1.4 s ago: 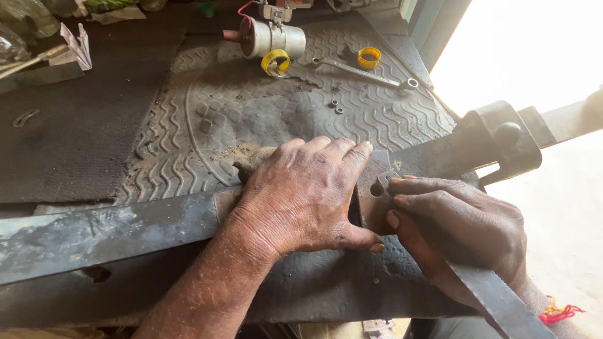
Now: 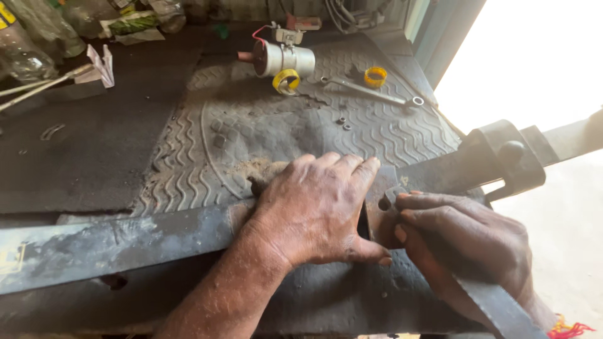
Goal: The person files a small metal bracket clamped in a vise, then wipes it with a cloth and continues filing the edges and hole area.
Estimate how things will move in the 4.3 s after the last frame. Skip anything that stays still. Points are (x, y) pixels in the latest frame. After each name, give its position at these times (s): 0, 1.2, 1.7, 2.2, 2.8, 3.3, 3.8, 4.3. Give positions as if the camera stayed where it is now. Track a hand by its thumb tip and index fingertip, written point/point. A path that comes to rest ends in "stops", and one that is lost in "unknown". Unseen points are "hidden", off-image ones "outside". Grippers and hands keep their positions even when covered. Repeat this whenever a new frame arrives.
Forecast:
wide hacksaw blade: (490, 301) (495, 298) (497, 295) (498, 296) (499, 298) (500, 284) (508, 293) (515, 280)
dirty brown rag: (264, 181) (269, 175) (266, 173) (268, 169) (269, 172) (267, 171) (267, 173) (265, 176)
right hand: (402, 225)/(407, 214) (406, 209)/(406, 203) (407, 219)/(409, 216) (408, 216)/(414, 214) (405, 216)/(412, 213) (410, 216)/(408, 213) (408, 219)/(405, 215) (410, 224)/(405, 212)

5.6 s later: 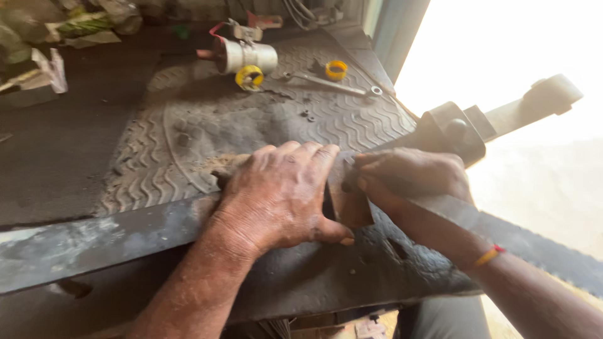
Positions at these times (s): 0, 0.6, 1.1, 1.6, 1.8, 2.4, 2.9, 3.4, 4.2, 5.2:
rusty metal plate with hole: (342, 190) (339, 189) (336, 184) (334, 185) (335, 184) (333, 184) (333, 185) (335, 177) (334, 171) (326, 193)
wide hacksaw blade: (481, 226) (465, 249) (466, 252) (469, 255) (461, 252) (450, 287) (448, 292) (443, 268) (428, 262) (438, 238)
left hand: (349, 247)/(327, 150) (351, 244)/(325, 146) (342, 240)/(317, 154) (342, 237)/(318, 149) (344, 237)/(319, 151) (342, 240)/(319, 141) (341, 234)/(321, 139) (344, 241)/(319, 151) stops
right hand: (369, 182)/(367, 173) (369, 203)/(364, 192) (367, 208)/(366, 198) (371, 212)/(373, 202) (369, 212)/(367, 200) (360, 238)/(361, 227) (358, 242)/(354, 228) (344, 223)/(339, 210) (338, 216)/(337, 203) (342, 193)/(341, 182)

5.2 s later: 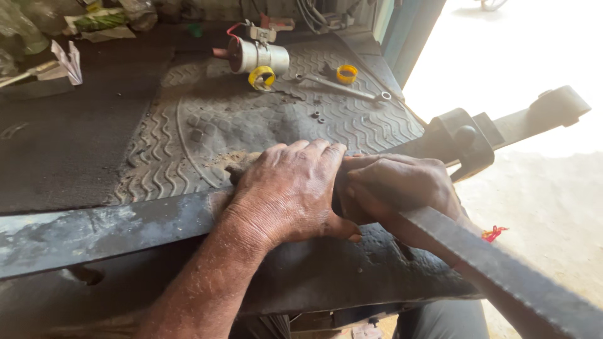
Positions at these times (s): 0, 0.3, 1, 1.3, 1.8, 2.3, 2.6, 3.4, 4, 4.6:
rusty metal plate with hole: (341, 193) (344, 190) (341, 197) (338, 195) (347, 170) (348, 170) (343, 192) (383, 172) (370, 171) (370, 164)
wide hacksaw blade: (452, 240) (456, 254) (455, 259) (448, 243) (441, 268) (444, 265) (463, 231) (401, 144) (423, 129) (409, 161)
dirty brown rag: (240, 169) (241, 169) (242, 175) (236, 171) (237, 173) (237, 172) (234, 176) (286, 167) (277, 166) (280, 164)
left hand: (358, 240)/(337, 153) (362, 245)/(341, 151) (360, 253)/(345, 116) (354, 247)/(337, 116) (354, 249)/(336, 117) (351, 246)/(334, 120) (349, 244)/(343, 114) (403, 239)/(383, 95) (369, 224)/(368, 120) (385, 170)/(371, 148)
right hand: (357, 194)/(356, 182) (356, 197)/(355, 185) (356, 204)/(354, 192) (350, 196)/(350, 183) (348, 212)/(350, 199) (352, 214)/(354, 202) (372, 184)/(368, 176) (383, 172)/(376, 140) (418, 146)/(393, 136) (407, 167)/(404, 121)

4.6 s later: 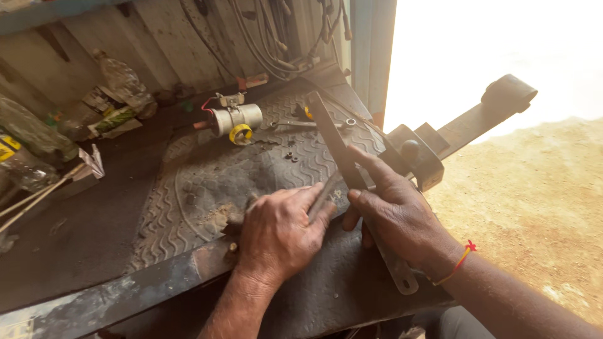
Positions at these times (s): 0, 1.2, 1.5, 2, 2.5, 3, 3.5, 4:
rusty metal plate with hole: (322, 198) (322, 201) (320, 206) (323, 210) (327, 200) stops
wide hacksaw blade: (358, 186) (354, 205) (344, 208) (351, 227) (396, 169) (362, 193) (367, 187) (364, 191)
left hand: (335, 201)/(323, 182) (328, 198)/(321, 189) (325, 201)/(316, 210) (325, 206)/(319, 208) (329, 208)/(324, 196) (331, 208)/(323, 199) (325, 207)/(315, 210) (326, 204)/(313, 189)
right hand: (353, 194)/(348, 151) (344, 209)/(337, 165) (342, 219)/(329, 170) (358, 198)/(338, 154) (393, 195)/(384, 139) (352, 203)/(341, 157) (364, 207)/(352, 177) (354, 200)/(351, 161)

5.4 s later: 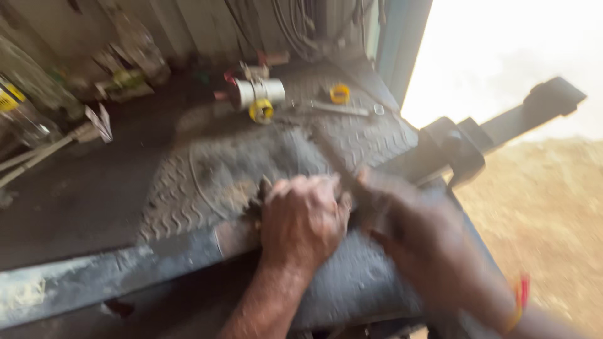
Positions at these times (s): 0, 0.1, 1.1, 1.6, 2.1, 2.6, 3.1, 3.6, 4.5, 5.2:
rusty metal plate with hole: (339, 193) (341, 181) (345, 193) (350, 187) (346, 187) (345, 174) (335, 185) stops
wide hacksaw blade: (375, 209) (389, 188) (388, 228) (408, 202) (407, 194) (372, 219) (403, 195) (394, 182) (407, 191) (390, 189)
left hand: (341, 188)/(331, 191) (347, 193)/(332, 193) (349, 196)/(333, 190) (349, 200)/(338, 178) (348, 195)/(335, 180) (333, 198)/(319, 198) (338, 195)/(328, 173) (337, 195)/(329, 177) (338, 186)/(329, 174) (329, 182)/(309, 143)
right hand: (370, 212)/(364, 167) (381, 202)/(373, 162) (373, 222)/(369, 181) (391, 189)/(386, 153) (388, 188)/(382, 150) (371, 241)/(362, 190) (386, 196)/(388, 149) (373, 193)/(372, 155) (396, 193)/(400, 146) (377, 205)/(367, 163)

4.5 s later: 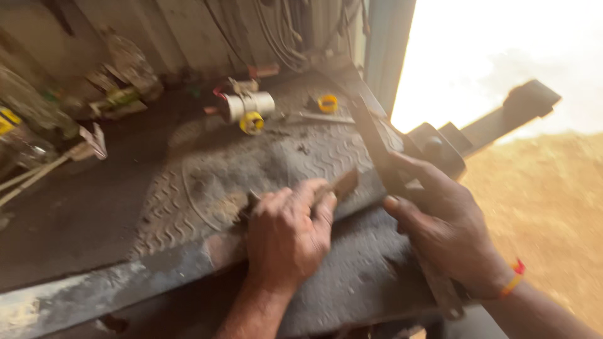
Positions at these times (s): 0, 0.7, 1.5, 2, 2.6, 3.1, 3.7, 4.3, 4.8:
rusty metal plate with hole: (333, 191) (333, 194) (328, 195) (329, 193) (332, 191) (320, 196) (323, 200) (332, 193) (338, 193)
wide hacksaw blade: (400, 198) (383, 196) (368, 210) (366, 208) (388, 190) (419, 173) (414, 181) (416, 180) (411, 177)
left hand: (332, 195)/(323, 183) (323, 192)/(302, 153) (328, 193)/(305, 145) (329, 193)/(310, 144) (326, 196)/(303, 147) (298, 185)/(272, 152) (322, 202)/(285, 154) (335, 197)/(318, 162) (335, 205)/(327, 190)
right hand: (389, 201)/(392, 153) (371, 213)/(360, 171) (365, 212)/(354, 161) (356, 215)/(347, 169) (378, 191)/(380, 146) (409, 177)/(423, 135) (403, 185)/(421, 138) (402, 182)/(419, 138) (398, 180)/(415, 136)

